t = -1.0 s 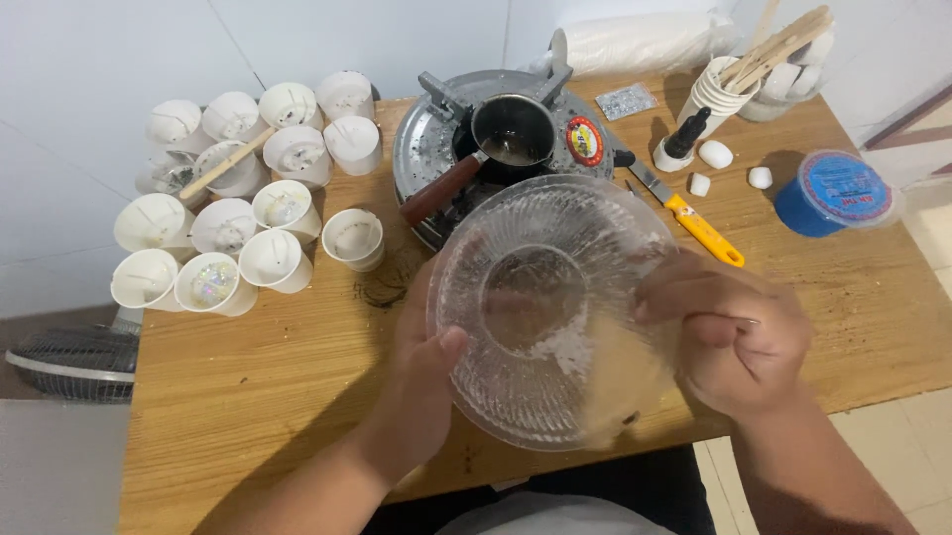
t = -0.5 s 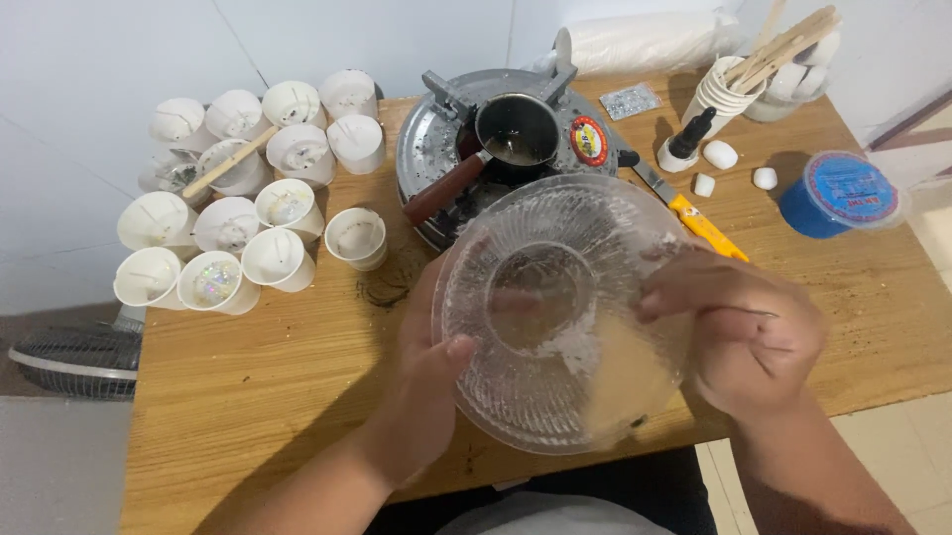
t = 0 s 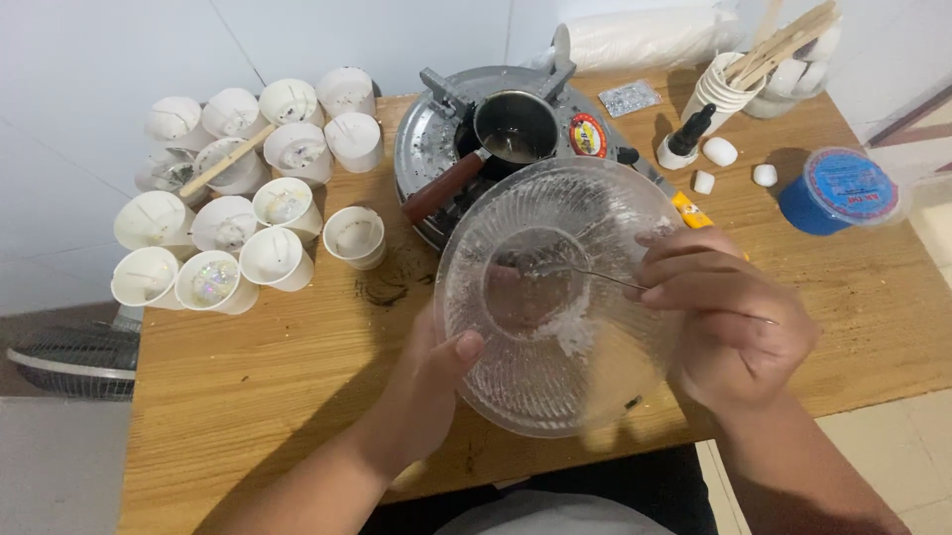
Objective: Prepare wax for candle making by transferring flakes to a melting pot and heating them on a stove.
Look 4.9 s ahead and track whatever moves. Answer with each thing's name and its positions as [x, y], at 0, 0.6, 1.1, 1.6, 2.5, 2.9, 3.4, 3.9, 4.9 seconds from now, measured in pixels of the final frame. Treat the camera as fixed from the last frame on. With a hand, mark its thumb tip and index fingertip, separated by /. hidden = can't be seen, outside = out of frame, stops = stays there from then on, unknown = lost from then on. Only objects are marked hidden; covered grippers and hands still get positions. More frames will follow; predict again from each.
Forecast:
clear plastic bowl: [556, 294] [509, 76] outside outside [552, 1] outside outside [567, 8] [556, 4]
small metal spoon: [595, 275] [527, 103] [562, 46] [577, 20] [585, 69] [589, 33] [583, 36] [564, 51] [587, 51]
left hand: [475, 336]/[518, 281] [408, 79]/outside outside outside [478, 14]/outside [476, 10]/outside [490, 17]/outside [496, 28]/outside [483, 29]/outside
right hand: [708, 296]/[651, 304] [640, 131]/[576, 128] [617, 62]/[565, 81] [609, 39]/[583, 29] [608, 54]/[578, 87] [619, 37]/[587, 51] [613, 48]/[578, 65] [608, 80]/[571, 80] [626, 39]/[608, 78]

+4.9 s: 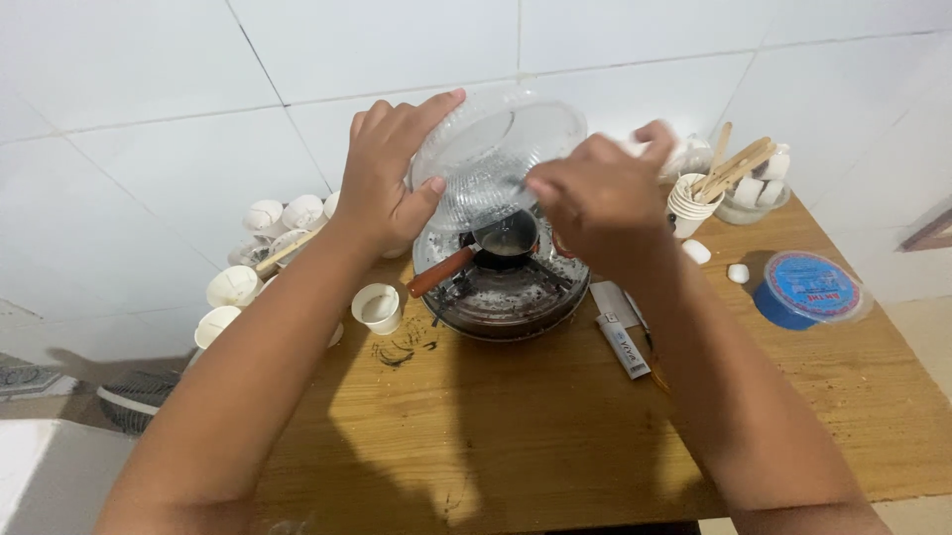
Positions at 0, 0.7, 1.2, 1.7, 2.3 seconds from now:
clear plastic bowl: [495, 158] [496, 154] [493, 148] [495, 145] [490, 136]
small metal spoon: [522, 183] [509, 195] [529, 136] [489, 187] [507, 197]
left hand: [443, 174]/[460, 99] [443, 175]/[458, 92] [436, 168]/[448, 86] [436, 159]/[445, 81] [436, 150]/[437, 73]
right hand: [541, 178]/[544, 199] [516, 196]/[521, 207] [557, 156]/[538, 160] [520, 211]/[496, 196] [521, 209]/[517, 216]

